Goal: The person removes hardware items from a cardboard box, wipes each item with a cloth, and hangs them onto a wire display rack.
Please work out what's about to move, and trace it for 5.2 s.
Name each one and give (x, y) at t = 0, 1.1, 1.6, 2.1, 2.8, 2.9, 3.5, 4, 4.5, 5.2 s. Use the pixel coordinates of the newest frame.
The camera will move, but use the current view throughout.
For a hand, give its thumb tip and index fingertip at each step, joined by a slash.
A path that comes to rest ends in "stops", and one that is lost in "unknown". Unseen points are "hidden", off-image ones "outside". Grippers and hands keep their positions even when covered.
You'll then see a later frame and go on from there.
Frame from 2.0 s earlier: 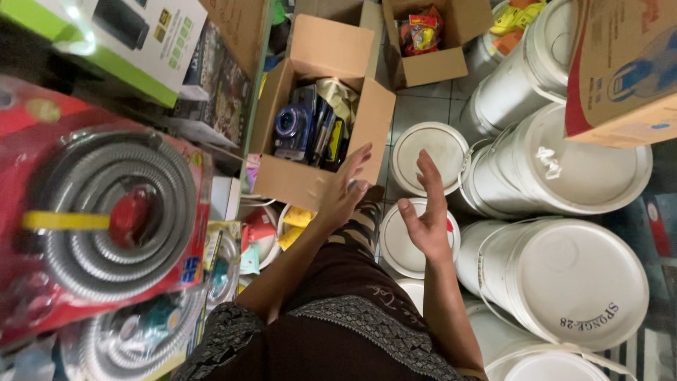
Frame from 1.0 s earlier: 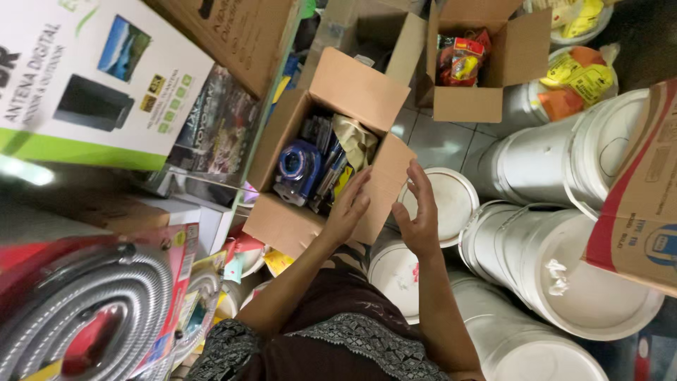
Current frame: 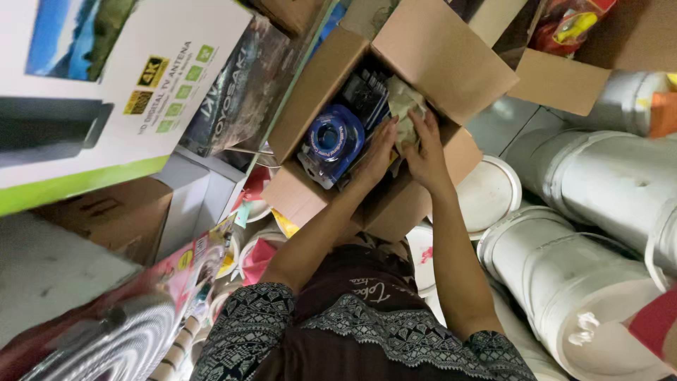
open cardboard box of hardware: (372, 125) (372, 125) (372, 125) (372, 125) (372, 125) (372, 125) (372, 125) (372, 125) (372, 125) (349, 150)
pale yellow cloth: (405, 108) (384, 118) (340, 140) (332, 143) (390, 126) (393, 126) (365, 137) (389, 124) (383, 114) (406, 110)
blue power connector blister pack: (332, 143) (332, 143) (278, 159) (277, 165) (333, 152) (337, 153) (344, 163) (350, 161) (337, 152) (358, 168)
left hand: (390, 130)/(395, 118) (378, 146)/(384, 132) (315, 171)/(314, 161) (298, 167)/(284, 168) (326, 155)/(319, 147) (327, 152)/(334, 144) (355, 156)/(359, 144) (341, 161)/(347, 160) (331, 155)/(326, 152) (332, 194)/(330, 198)
right hand: (408, 145)/(412, 113) (392, 135)/(389, 128) (354, 126)/(354, 118) (296, 157)/(298, 130) (384, 142)/(391, 118) (388, 142)/(395, 119) (371, 151)/(370, 130) (397, 133)/(398, 124) (393, 121)/(395, 94) (414, 117)/(418, 105)

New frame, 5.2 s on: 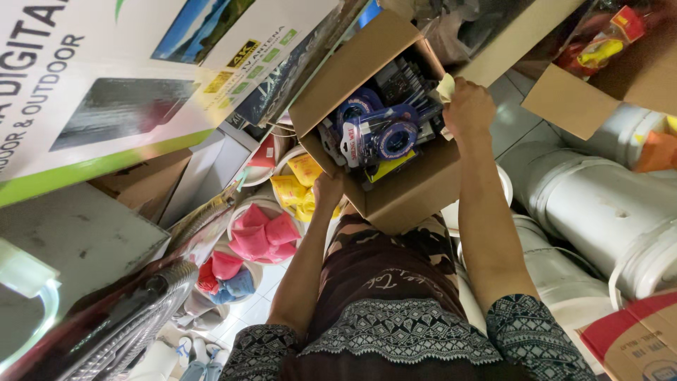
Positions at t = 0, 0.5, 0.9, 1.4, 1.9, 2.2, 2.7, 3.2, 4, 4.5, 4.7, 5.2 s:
open cardboard box of hardware: (379, 127) (382, 147) (409, 137) (433, 139) (444, 113) (453, 92) (451, 85) (450, 70) (485, 69) stops
pale yellow cloth: (446, 93) (454, 126) (499, 133) (546, 137) (557, 113) (558, 90) (550, 50) (546, 6) (522, 41) (500, 61) (544, 69) (573, 65)
blue power connector blister pack: (381, 138) (381, 138) (381, 138) (381, 138) (381, 138) (381, 138) (381, 138) (381, 138) (443, 109) (449, 142) (472, 148) (513, 181)
left hand: (340, 170)/(335, 174) (337, 208)/(341, 213) (344, 206)/(348, 214) (359, 174)/(360, 184) (362, 143)/(361, 153) (372, 131)/(370, 130) (383, 145)/(385, 153) (391, 136)/(394, 141) (407, 121)/(394, 88) (439, 111)/(421, 88) (465, 104)/(459, 86) (498, 119)/(501, 98)
right hand: (450, 102)/(457, 90) (455, 131)/(460, 119) (502, 141)/(510, 130) (547, 134)/(557, 136) (558, 110)/(568, 101) (560, 86)/(573, 85) (556, 59)/(569, 48) (558, 16)/outside (505, 79)/(521, 56) (482, 105)/(495, 72) (524, 106)/(538, 79) (571, 95)/(583, 76)

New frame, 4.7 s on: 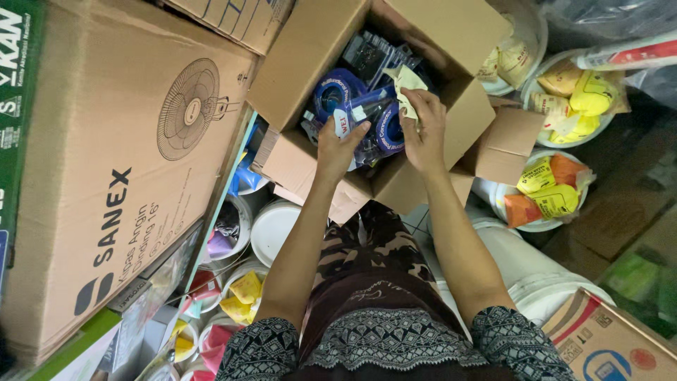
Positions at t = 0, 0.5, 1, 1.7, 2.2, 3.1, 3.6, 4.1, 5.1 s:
pale yellow cloth: (407, 88) (420, 78) (412, 96) (468, 82) (518, 112) (449, 125) (437, 129) (443, 156) (435, 178)
blue power connector blister pack: (372, 125) (398, 124) (401, 152) (474, 158) (436, 157) (425, 178) (409, 172) (407, 160) (385, 180)
left hand: (368, 124)/(360, 114) (392, 124)/(388, 110) (403, 116)/(404, 95) (460, 185)/(457, 125) (422, 160)/(423, 141) (421, 171)/(420, 158) (410, 163)/(411, 140) (376, 133)/(410, 124) (344, 139)/(380, 117)
right hand: (406, 114)/(406, 94) (428, 97)/(428, 83) (404, 144)/(403, 106) (484, 124)/(506, 85) (509, 142)/(536, 117) (454, 139)/(457, 127) (423, 162)/(432, 142) (407, 184)/(406, 173) (412, 212)/(425, 191)

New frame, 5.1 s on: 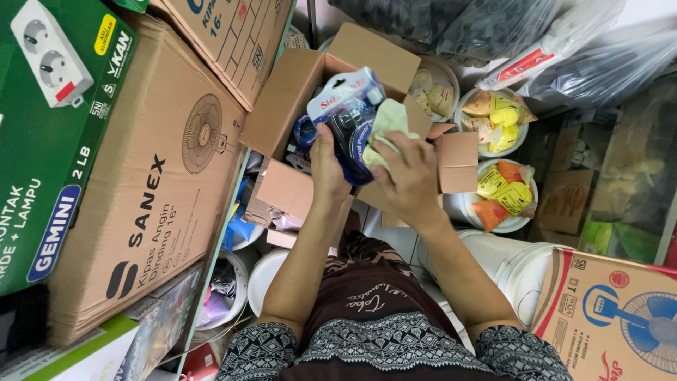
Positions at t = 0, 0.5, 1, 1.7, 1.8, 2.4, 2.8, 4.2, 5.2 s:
pale yellow cloth: (389, 131) (389, 172) (364, 159) (403, 172) (448, 149) (438, 64) (517, 72) outside outside
blue power connector blister pack: (349, 125) (361, 132) (356, 128) (361, 128) (356, 126) (444, 89) outside hidden hidden
left hand: (316, 125)/(341, 110) (330, 138)/(353, 127) (321, 122)/(347, 116) (317, 128)/(341, 115) (308, 127)/(333, 113) (406, 101)/(414, 98) outside unknown
right hand: (380, 165)/(385, 145) (385, 163)/(380, 156) (364, 192)/(351, 175) (425, 179)/(430, 165) (453, 164)/(454, 154) (430, 123)/(435, 100) (547, 31)/outside outside outside

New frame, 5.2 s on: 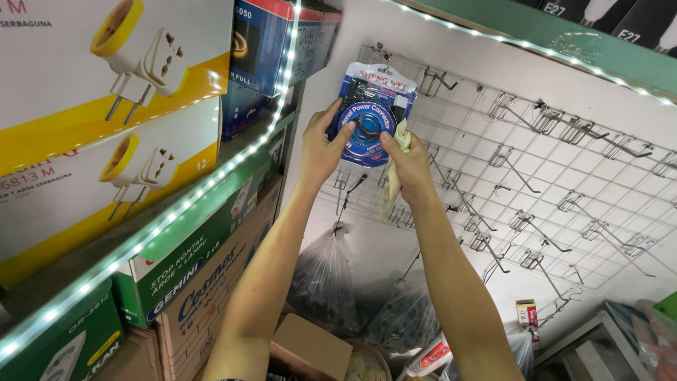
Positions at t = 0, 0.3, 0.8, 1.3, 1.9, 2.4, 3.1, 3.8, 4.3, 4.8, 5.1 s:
pale yellow cloth: (397, 159) (390, 162) (395, 160) (381, 157) (373, 154) (372, 155) (390, 199) outside outside outside outside
blue power connector blister pack: (372, 114) (367, 115) (378, 109) (377, 101) (371, 99) (368, 101) (363, 114) hidden hidden hidden hidden
left hand: (352, 125)/(339, 98) (348, 118)/(335, 99) (357, 143)/(335, 126) (358, 149)/(339, 130) (330, 177)/(318, 161) (326, 192)/(321, 173) (321, 219)/(322, 202) outside outside outside outside
right hand: (385, 135)/(385, 134) (382, 129)/(379, 130) (390, 126)/(390, 125) (385, 120)/(390, 118) (380, 116)/(387, 111) (377, 121)/(388, 118) (390, 195)/(402, 179) outside outside outside outside

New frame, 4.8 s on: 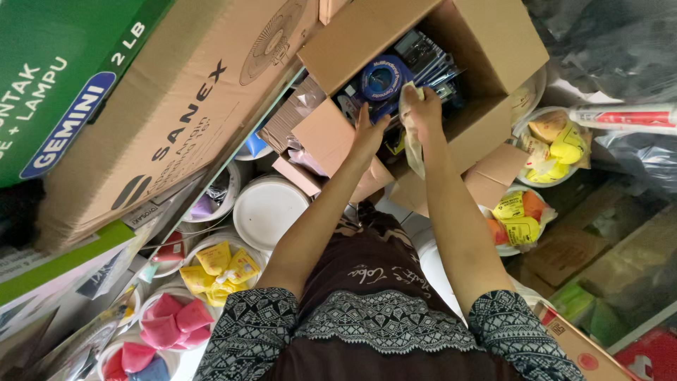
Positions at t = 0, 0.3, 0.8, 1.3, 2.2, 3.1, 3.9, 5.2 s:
pale yellow cloth: (411, 122) (406, 124) (413, 134) (444, 158) (532, 146) (540, 122) (485, 146) (523, 133)
blue power connector blister pack: (379, 87) (379, 85) (407, 85) (423, 71) (481, 116) (490, 128) (496, 117) (493, 113)
left hand: (388, 116)/(365, 103) (389, 113)/(363, 103) (393, 106)/(366, 105) (416, 97)/(410, 79) (469, 139)/(465, 106) (476, 150)/(475, 122) (471, 149)/(472, 122) (482, 131)/(480, 116)
right hand: (409, 89)/(409, 95) (404, 93)/(403, 94) (430, 116)/(425, 114) (476, 148)/(480, 136) (544, 148)/(551, 130) (528, 132)/(548, 105) (457, 173)/(448, 161) (484, 157)/(504, 130)

